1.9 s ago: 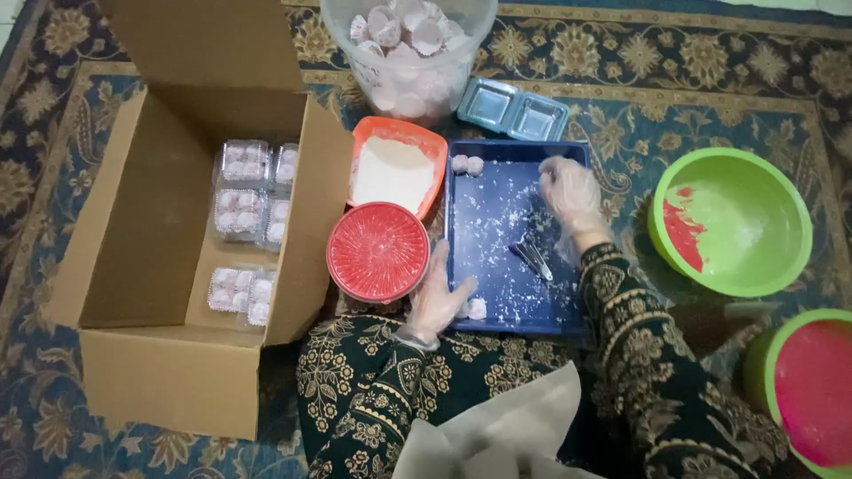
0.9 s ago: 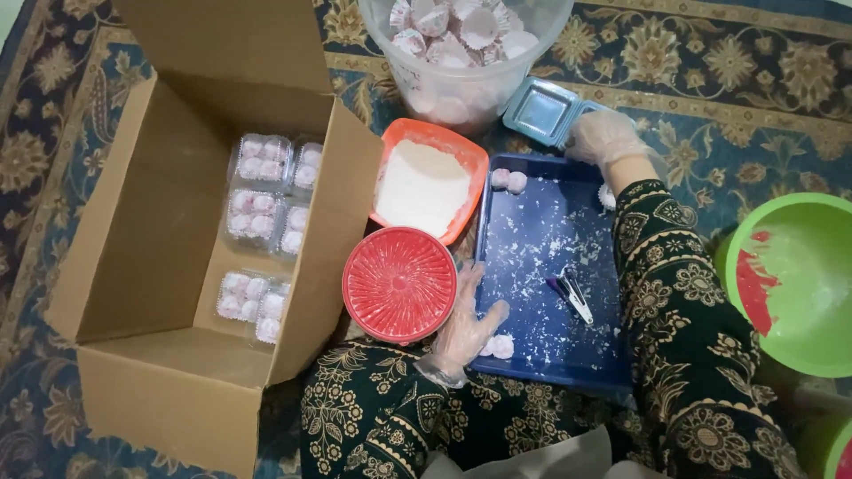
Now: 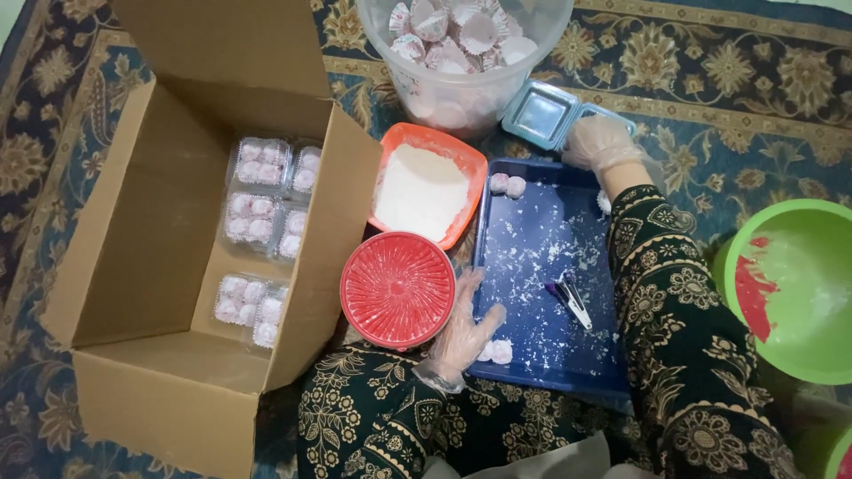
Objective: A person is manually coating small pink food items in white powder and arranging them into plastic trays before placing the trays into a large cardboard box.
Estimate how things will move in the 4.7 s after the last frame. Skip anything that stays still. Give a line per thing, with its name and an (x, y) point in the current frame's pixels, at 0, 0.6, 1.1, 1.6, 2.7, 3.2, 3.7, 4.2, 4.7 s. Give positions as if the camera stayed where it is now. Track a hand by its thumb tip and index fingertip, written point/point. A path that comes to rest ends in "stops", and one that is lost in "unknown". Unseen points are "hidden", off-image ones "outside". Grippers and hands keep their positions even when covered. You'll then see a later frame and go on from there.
clear plastic clamshell container: (568, 124) (569, 127) (572, 125) (571, 119) (568, 122) (568, 123) (568, 125) (569, 128) (588, 95)
right hand: (561, 150)/(580, 146) (566, 156)/(583, 149) (562, 140)/(574, 146) (527, 141)/(537, 137) (528, 143)/(530, 139) (525, 145)/(530, 139) (520, 139)/(524, 135) (527, 138)/(532, 140) (587, 114)/(587, 106)

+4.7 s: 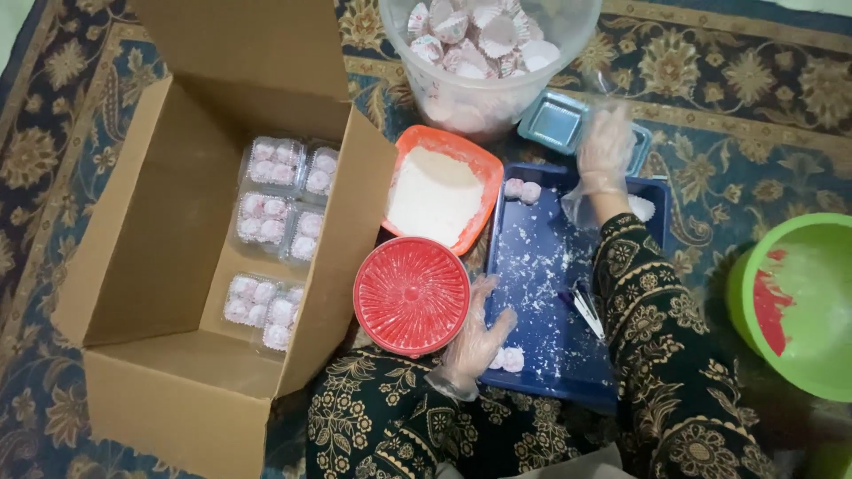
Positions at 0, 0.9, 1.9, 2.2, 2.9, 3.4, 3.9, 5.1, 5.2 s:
clear plastic clamshell container: (606, 98) (633, 115) (692, 88) (720, 66) (611, 285) (540, 373) (484, 379) (494, 372) (495, 375)
white paper liner: (640, 208) (640, 208) (640, 208) (640, 208) (640, 208) (640, 208) (628, 211) (550, 315) (547, 316)
left hand: (515, 315)/(495, 279) (526, 321)/(511, 281) (603, 169)/(586, 163) (655, 185)/(627, 110) (579, 268)/(592, 251) (553, 359)/(548, 337) (493, 352)/(496, 341) (504, 347)/(502, 338) (505, 348)/(503, 339)
right hand: (603, 118)/(604, 110) (629, 128)/(630, 137) (683, 114)/(691, 107) (747, 104)/(759, 101) (655, 303)/(644, 280) (555, 372)/(551, 358) (616, 243)/(616, 225) (566, 295)/(565, 279) (555, 307)/(555, 291)

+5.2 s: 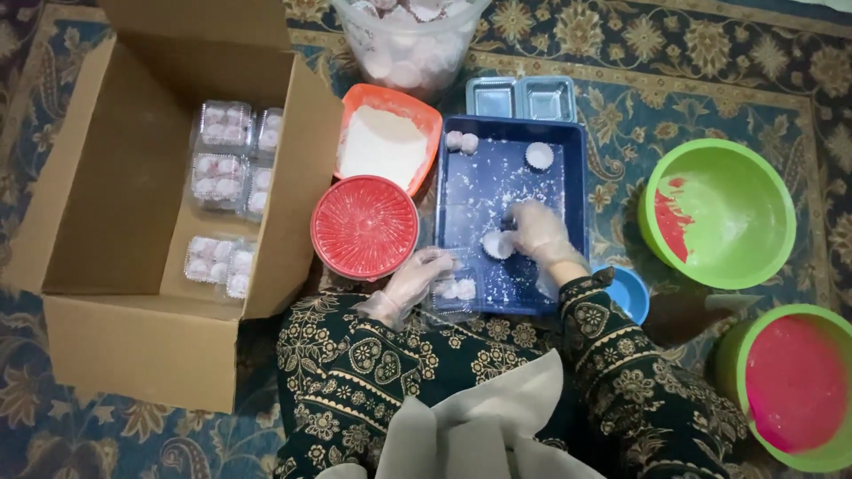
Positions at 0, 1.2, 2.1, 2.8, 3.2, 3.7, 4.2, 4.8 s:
clear plastic clamshell container: (453, 286) (341, 232) (346, 219) (344, 215) (347, 209) (331, 190) (338, 191) (338, 194)
powdered pink ball: (470, 142) (471, 141) (476, 217) (433, 204) (402, 195) (340, 221) (350, 220) (350, 220)
white paper liner: (497, 243) (477, 224) (477, 224) (435, 209) (402, 198) (341, 223) (350, 223) (350, 223)
left hand: (458, 260)/(457, 256) (326, 211)/(321, 210) (338, 209)/(335, 207) (329, 203)/(328, 203) (328, 201)/(329, 201) (314, 204)/(319, 192) (314, 225)/(312, 213) (397, 261)/(365, 245)
right hand: (504, 236)/(502, 224) (468, 152)/(480, 134) (471, 225)/(476, 213) (475, 227)/(472, 216) (397, 210)/(386, 187) (351, 238)/(341, 206) (474, 193)/(471, 184) (531, 169)/(532, 164)

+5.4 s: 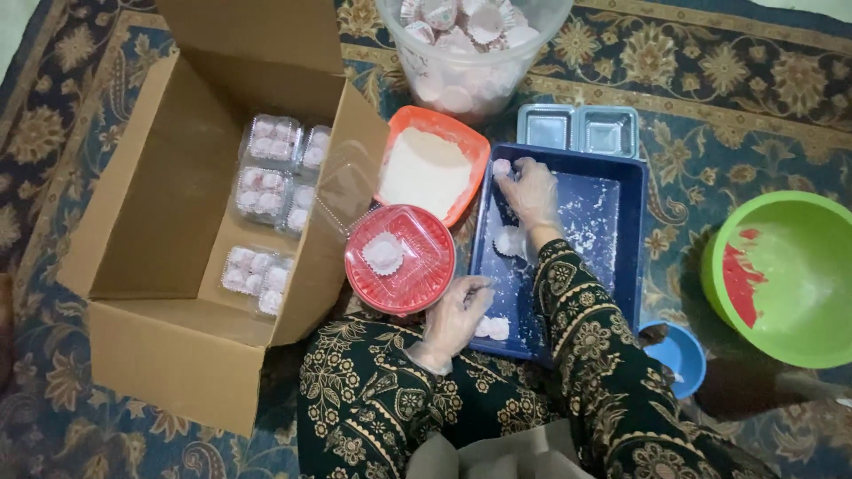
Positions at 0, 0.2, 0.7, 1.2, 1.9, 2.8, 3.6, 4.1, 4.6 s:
powdered pink ball: (502, 168) (501, 168) (547, 215) (547, 236) (513, 238) (507, 227) (393, 233) (398, 227) (398, 227)
white paper liner: (510, 241) (510, 241) (510, 241) (510, 241) (510, 241) (507, 230) (393, 236) (398, 230) (398, 230)
left hand: (487, 292)/(489, 286) (486, 290)/(492, 284) (487, 291)/(491, 287) (489, 291)/(493, 288) (488, 291)/(492, 288) (400, 299)/(384, 242) (391, 303)/(384, 244) (498, 344)/(494, 320) (571, 304)/(573, 253)
right hand: (502, 165)/(516, 169) (498, 162)/(508, 168) (553, 221)/(547, 216) (548, 250)/(543, 229) (516, 241)/(519, 220) (495, 238)/(501, 218) (397, 239)/(396, 217) (568, 245)/(565, 221) (600, 284)/(571, 283)

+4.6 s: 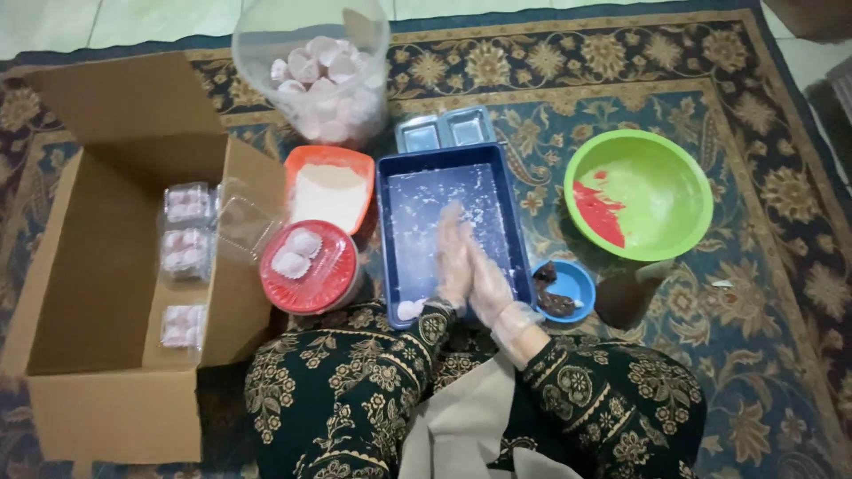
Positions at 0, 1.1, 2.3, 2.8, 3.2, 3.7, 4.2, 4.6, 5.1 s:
translucent bucket of paper liners: (317, 69) (313, 73) (353, 72) (339, 75) (328, 67) (347, 66) stops
white paper liner: hidden hidden hidden hidden hidden (359, 110) (430, 219) (434, 230) (415, 225)
white paper liner: hidden hidden hidden hidden hidden hidden hidden (443, 236) (460, 243)
left hand: (468, 265)/(455, 223) (352, 209)/(361, 190) (370, 67)/(370, 49) (337, 61)/(316, 65) (304, 44)/(294, 49) (339, 102)/(342, 108) (422, 209)/(418, 206) (412, 212)/(409, 212) (405, 215)/(400, 220)
right hand: (459, 232)/(443, 240) (348, 103)/(342, 78) (392, 159)/(388, 151) (388, 151)/(375, 141) (372, 116)/(355, 97) (393, 102)/(383, 83) (445, 206)/(446, 199) (459, 224)/(463, 217) (471, 236)/(486, 225)

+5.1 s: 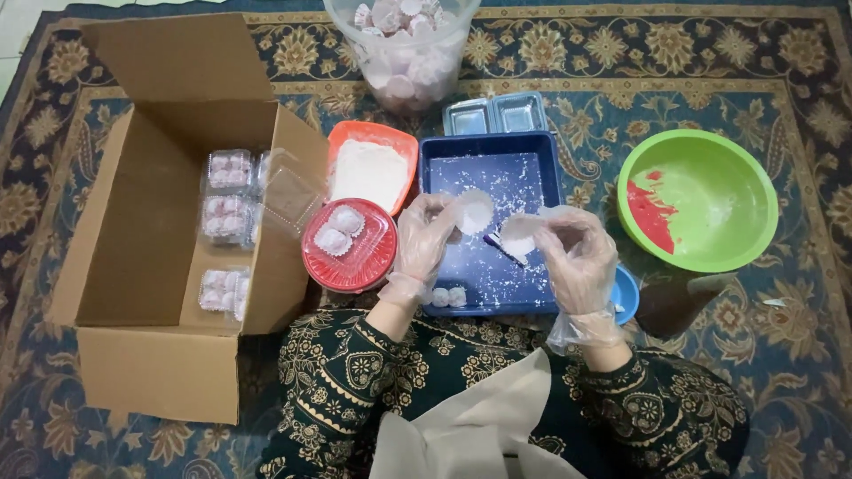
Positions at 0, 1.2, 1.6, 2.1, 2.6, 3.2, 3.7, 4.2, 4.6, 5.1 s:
white paper liner: (473, 212) (522, 265) (516, 273) (516, 269) (514, 272) (454, 244) (469, 250) stops
white paper liner: (519, 234) (530, 263) hidden hidden hidden (515, 265) (489, 273) stops
left hand: (463, 200)/(455, 205) (539, 272)/(532, 254) (533, 268)/(520, 255) (536, 264)/(521, 261) (535, 268)/(515, 264) (456, 246)/(450, 239) (462, 266)/(459, 257) (428, 296)/(433, 286) stops
right hand: (532, 227)/(549, 218) (543, 252)/(542, 256) (532, 259)/(533, 260) (526, 265)/(528, 260) (522, 268)/(527, 267) (514, 262)/(515, 270) (507, 267)/(503, 262) (452, 297)/(453, 285) (450, 300)/(457, 288) (451, 300)/(458, 290)

